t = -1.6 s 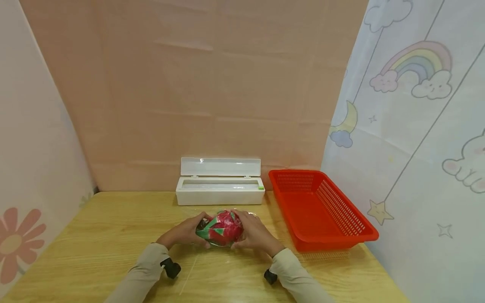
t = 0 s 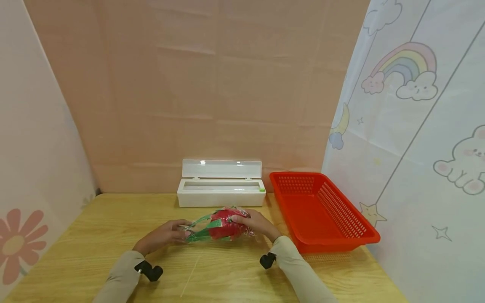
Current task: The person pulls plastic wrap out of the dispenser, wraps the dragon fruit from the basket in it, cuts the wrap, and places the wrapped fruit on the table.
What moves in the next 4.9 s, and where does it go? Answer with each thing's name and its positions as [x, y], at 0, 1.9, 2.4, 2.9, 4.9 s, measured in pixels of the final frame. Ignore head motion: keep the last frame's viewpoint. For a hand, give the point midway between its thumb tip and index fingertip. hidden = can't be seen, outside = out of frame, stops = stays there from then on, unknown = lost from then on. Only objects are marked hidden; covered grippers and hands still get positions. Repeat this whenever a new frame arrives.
pink dragon fruit in plastic wrap: [223, 225] [227, 221] [228, 221] [229, 219] [225, 214]
right hand: [235, 220] [243, 216] [244, 216] [245, 213] [254, 221]

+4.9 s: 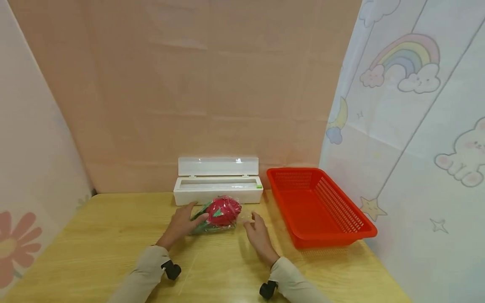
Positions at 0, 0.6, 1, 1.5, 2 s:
left hand: [208, 210] [228, 212] [228, 212] stops
right hand: [251, 218] [245, 206] [244, 209] [243, 208] [241, 206]

